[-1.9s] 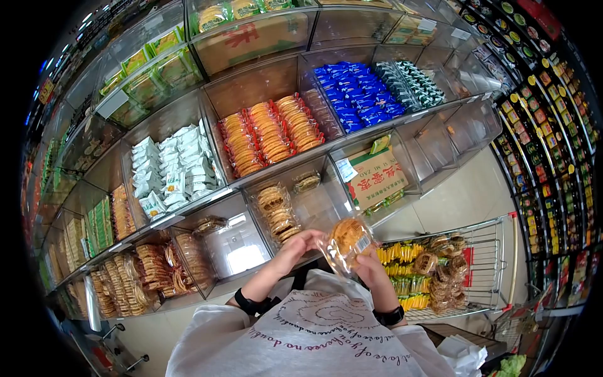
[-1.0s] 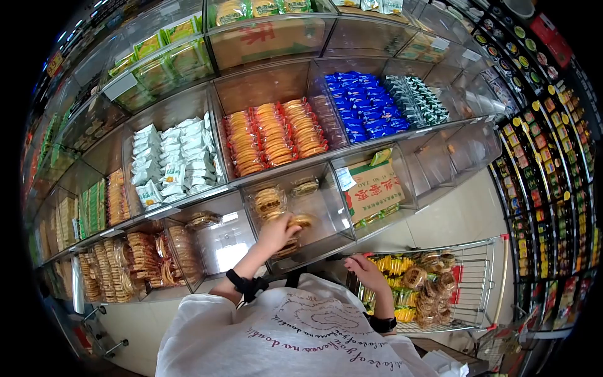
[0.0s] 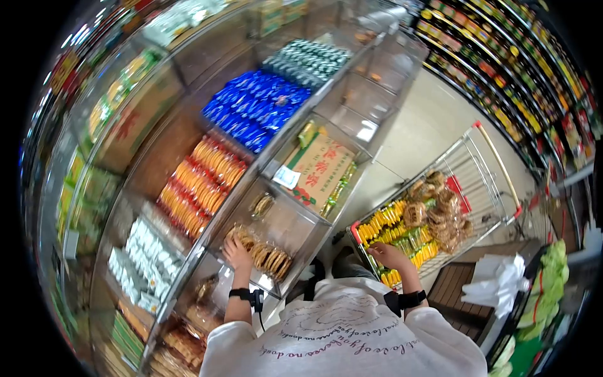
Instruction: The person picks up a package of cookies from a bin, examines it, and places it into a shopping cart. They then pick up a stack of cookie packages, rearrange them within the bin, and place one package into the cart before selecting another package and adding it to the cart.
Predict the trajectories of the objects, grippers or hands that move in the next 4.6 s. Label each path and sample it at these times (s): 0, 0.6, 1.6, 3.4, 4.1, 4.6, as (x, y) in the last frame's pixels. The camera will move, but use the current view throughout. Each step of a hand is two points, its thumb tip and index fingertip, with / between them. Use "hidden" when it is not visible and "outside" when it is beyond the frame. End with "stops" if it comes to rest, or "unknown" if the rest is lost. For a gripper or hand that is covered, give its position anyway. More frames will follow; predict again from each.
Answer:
round oat cookie package with black lettering: (416, 214) (416, 214) (419, 209) (326, 227) (263, 263) (249, 269)
left hand: (244, 247)/(235, 230) (255, 251)/(239, 232) (305, 267)/(297, 254) (298, 238)/(296, 224) (232, 278)/(237, 260) (218, 286)/(224, 270)
right hand: (371, 249)/(373, 246) (425, 226)/(428, 224) (416, 215)/(424, 213) (543, 246)/(531, 256) (434, 244)/(430, 239) (427, 243)/(426, 238)

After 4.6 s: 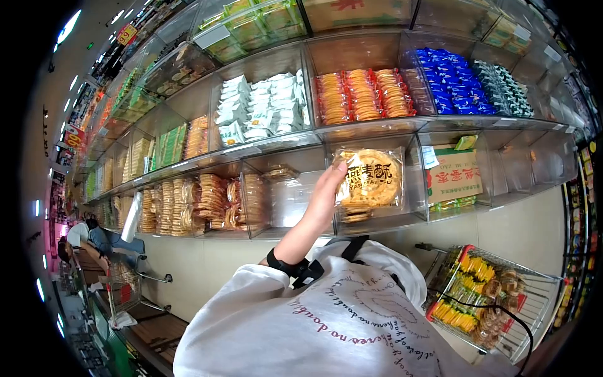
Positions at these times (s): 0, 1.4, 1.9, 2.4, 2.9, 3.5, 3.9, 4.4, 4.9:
round oat cookie package with black lettering: (368, 179) (355, 181) (353, 191) (337, 201) (342, 200) (354, 200) (369, 193) (421, 199) (429, 209)
left hand: (338, 163)/(351, 158) (324, 166)/(335, 162) (330, 172)/(339, 166) (312, 184)/(324, 179) (317, 182)/(327, 182) (332, 184)/(342, 182) (339, 172)/(351, 169) (400, 172)/(411, 170) (413, 190)/(414, 168)
right hand: (507, 286)/(505, 285) (514, 287)/(516, 289) (519, 294)/(521, 297) outside/(489, 376) (450, 374)/outside (475, 203)/(477, 168) (438, 236)/(448, 233) (455, 236)/(458, 230) (437, 244)/(445, 221)

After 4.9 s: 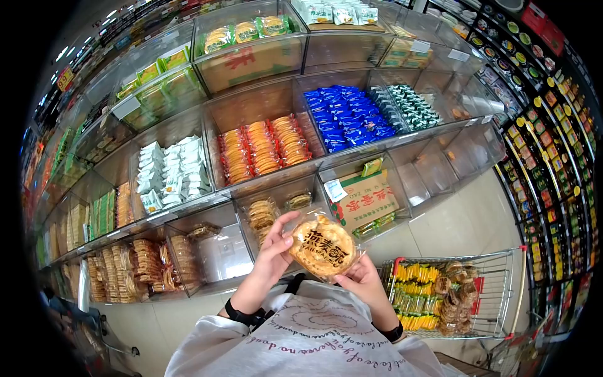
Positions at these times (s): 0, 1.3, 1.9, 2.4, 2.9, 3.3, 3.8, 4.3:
round oat cookie package with black lettering: (322, 247) (309, 257) (344, 253) (328, 259) (314, 257) (319, 264) (341, 253) (354, 251)
left hand: (296, 237)/(299, 215) (301, 256)/(301, 237) (303, 267)/(311, 237) (303, 250)/(315, 247) (285, 231)/(305, 234) (296, 236)/(313, 242) (302, 238)/(319, 247) (316, 237)/(333, 250)
right hand: (340, 275)/(343, 253) (317, 303)/(316, 289) (328, 276)/(342, 250) (337, 274)/(332, 269) (328, 282)/(325, 274) (326, 290)/(322, 284) (364, 264)/(362, 266) (375, 263)/(376, 262)

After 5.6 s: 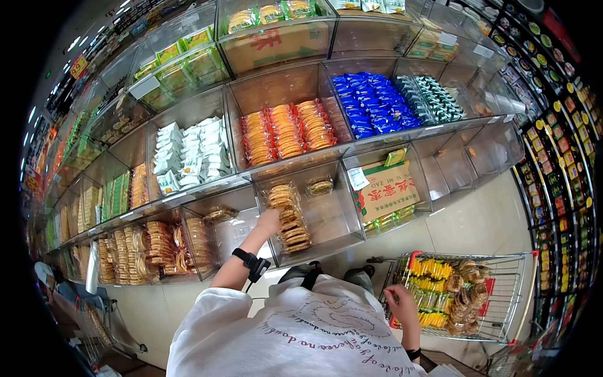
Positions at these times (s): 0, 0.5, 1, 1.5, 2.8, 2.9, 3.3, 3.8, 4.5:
round sesame cookie package with black lettering: (454, 283) (454, 283) (454, 283) (454, 283) (455, 283) (452, 284) (456, 274) (466, 265) (405, 226)
left hand: (280, 218)/(282, 209) (280, 210)/(282, 196) (296, 214)/(300, 201) (316, 221)/(317, 202) (348, 251)/(346, 240) (345, 253)/(345, 243) (347, 260)/(342, 251) (343, 267)/(338, 259) (348, 252)/(339, 236)
right hand: (388, 291)/(389, 289) (389, 301)/(391, 299) (395, 308)/(396, 305) (411, 320)/(411, 320) (458, 279)/(453, 287) (454, 282)/(449, 286) (462, 271)/(455, 273) (474, 262)/(470, 263) (430, 225)/(427, 223)

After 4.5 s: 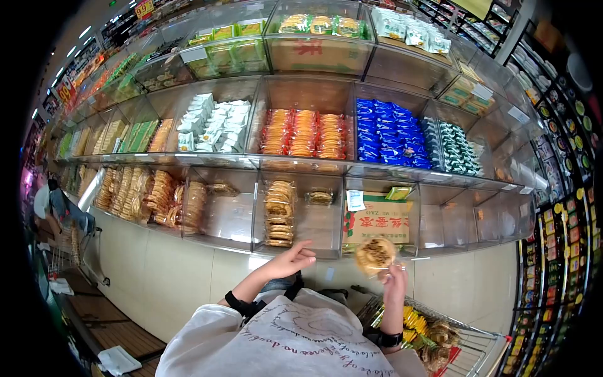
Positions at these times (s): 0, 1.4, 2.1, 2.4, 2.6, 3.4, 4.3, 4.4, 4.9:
round sesame cookie package with black lettering: (376, 256) (286, 255) (285, 254) (275, 257) (272, 260) (268, 268) (247, 191) stops
left hand: (312, 258)/(311, 241) (252, 240)/(273, 250) (253, 243)/(270, 249) (259, 254)/(261, 239) (258, 263)/(260, 243) (261, 269)/(264, 261) (243, 189)/(246, 187) (246, 191)/(248, 186) (246, 224)/(243, 216)
right hand: (399, 264)/(398, 261) (300, 266)/(300, 257) (297, 266)/(298, 260) (291, 270)/(295, 260) (288, 273)/(292, 261) (282, 269)/(284, 266) (366, 302)/(364, 303) (365, 303)/(363, 303) (317, 243)/(320, 238)

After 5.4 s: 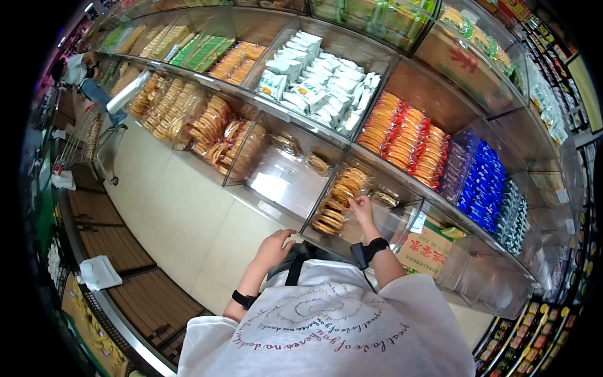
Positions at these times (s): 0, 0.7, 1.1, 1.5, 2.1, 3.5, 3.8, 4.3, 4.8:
left hand: (293, 241)/(293, 232) (343, 215)/(340, 196) (344, 215)/(338, 189) (343, 215)/(342, 192) (342, 213)/(339, 187) (340, 217)/(341, 192) (341, 216)/(342, 191) (343, 212)/(341, 189) (335, 218)/(334, 209)
right hand: (349, 197)/(357, 197) (353, 214)/(353, 204) (360, 198)/(360, 191) (369, 201)/(370, 191) (356, 206)/(355, 198) (356, 203)/(359, 194) (352, 211)/(359, 195) (347, 219)/(358, 193) (354, 195)/(370, 175)

